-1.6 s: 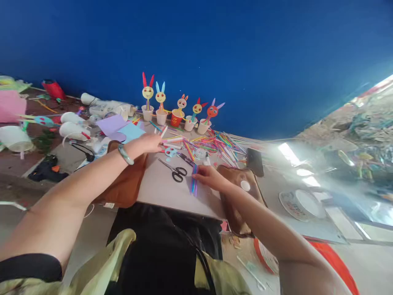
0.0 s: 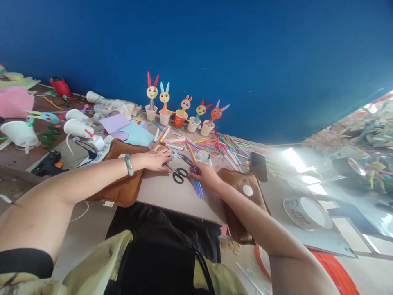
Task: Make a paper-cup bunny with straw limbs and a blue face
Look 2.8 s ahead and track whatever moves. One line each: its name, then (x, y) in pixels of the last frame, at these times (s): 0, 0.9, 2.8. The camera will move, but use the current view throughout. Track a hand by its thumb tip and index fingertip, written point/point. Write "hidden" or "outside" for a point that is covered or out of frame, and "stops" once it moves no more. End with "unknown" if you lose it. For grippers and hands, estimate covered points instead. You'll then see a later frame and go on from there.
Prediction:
blue paper bunny face: (174, 154) (172, 155) (165, 156)
right hand: (189, 174)/(190, 168) (182, 156)/(178, 155) (190, 151)/(178, 145)

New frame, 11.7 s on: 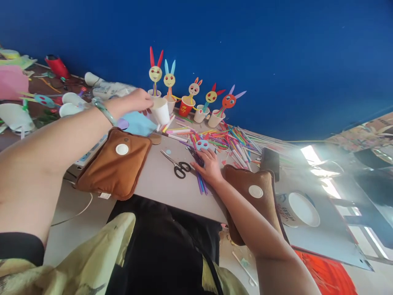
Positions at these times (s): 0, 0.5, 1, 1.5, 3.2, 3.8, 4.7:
white paper cup: (160, 111) (179, 155) (181, 148) (183, 148) (183, 148) (182, 149) (193, 152)
left hand: (152, 105)/(151, 110) (172, 145)/(168, 148) (178, 141)/(173, 143) (179, 139)/(176, 133) (122, 147)/(126, 137) (174, 161)/(184, 133) (194, 161)/(198, 132)
right hand: (190, 162)/(195, 151) (192, 161)/(195, 153) (191, 161)/(195, 153) (191, 161)/(195, 152) (248, 167)/(263, 146) (249, 174)/(255, 160) (186, 160)/(191, 148)

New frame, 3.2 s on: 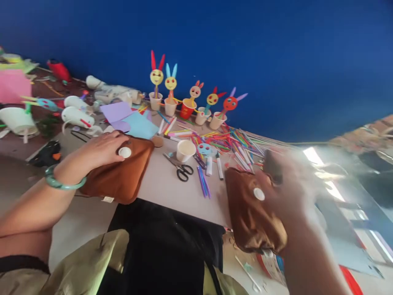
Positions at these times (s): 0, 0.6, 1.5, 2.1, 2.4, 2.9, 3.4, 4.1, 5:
white paper cup: (185, 151) (184, 152) (195, 155) (181, 139) (180, 139) (181, 140) (185, 145) (187, 147) (189, 139)
left hand: (124, 151)/(128, 140) (177, 165)/(187, 136) (198, 165)/(201, 135) (192, 136)/(190, 133) (192, 133)/(189, 133) (187, 135)/(189, 132) (194, 145)/(193, 137) (195, 154)/(194, 139) (188, 130)/(192, 131)
right hand: (253, 170)/(268, 150) (254, 177)/(259, 163) (189, 163)/(193, 151) (198, 159)/(196, 160) (187, 173)/(189, 172) (191, 168)/(193, 167) (196, 162)/(201, 162) (204, 158)/(205, 160) (202, 164)/(201, 152)

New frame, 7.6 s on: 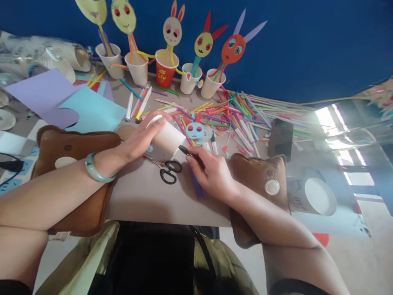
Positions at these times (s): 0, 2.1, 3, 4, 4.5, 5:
white paper cup: (166, 135) (165, 135) (166, 135) (178, 149) stops
small dark thread snips: (189, 154) (188, 152) (197, 150) (204, 160) (204, 165) (212, 170)
left hand: (164, 118)/(169, 123) (162, 113)/(167, 117) (159, 107)/(173, 124) (182, 155)/(184, 146) (178, 163)/(188, 153) (178, 158)/(186, 150)
right hand: (189, 157)/(184, 150) (189, 157)/(185, 148) (190, 161)/(193, 145) (184, 173)/(191, 143) (185, 180)/(188, 149) (186, 174)/(196, 149)

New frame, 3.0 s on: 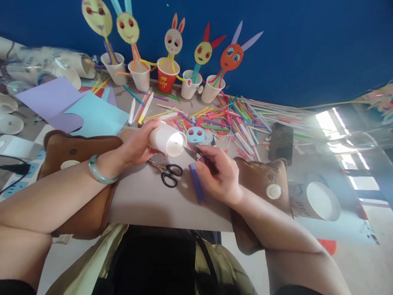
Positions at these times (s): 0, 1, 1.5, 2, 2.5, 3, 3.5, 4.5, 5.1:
white paper cup: (168, 139) (179, 154) (179, 158) (178, 155) (176, 153) (177, 153) (174, 145) stops
small dark thread snips: (197, 154) (204, 164) (204, 169) (212, 174) (203, 175) (196, 176) (199, 157) (194, 156) (195, 156)
left hand: (161, 113)/(174, 128) (183, 159)/(185, 150) (179, 167)/(189, 157) (179, 162)/(187, 155) (179, 164)/(185, 153) (180, 162)/(185, 153) (174, 147)/(182, 140) stops
right hand: (191, 165)/(194, 149) (185, 177)/(191, 147) (186, 184)/(189, 153) (187, 178)/(196, 153) (198, 167)/(192, 164) (195, 169)/(191, 168) (194, 162)/(197, 158) (192, 161)/(196, 164) (193, 159)/(199, 165)

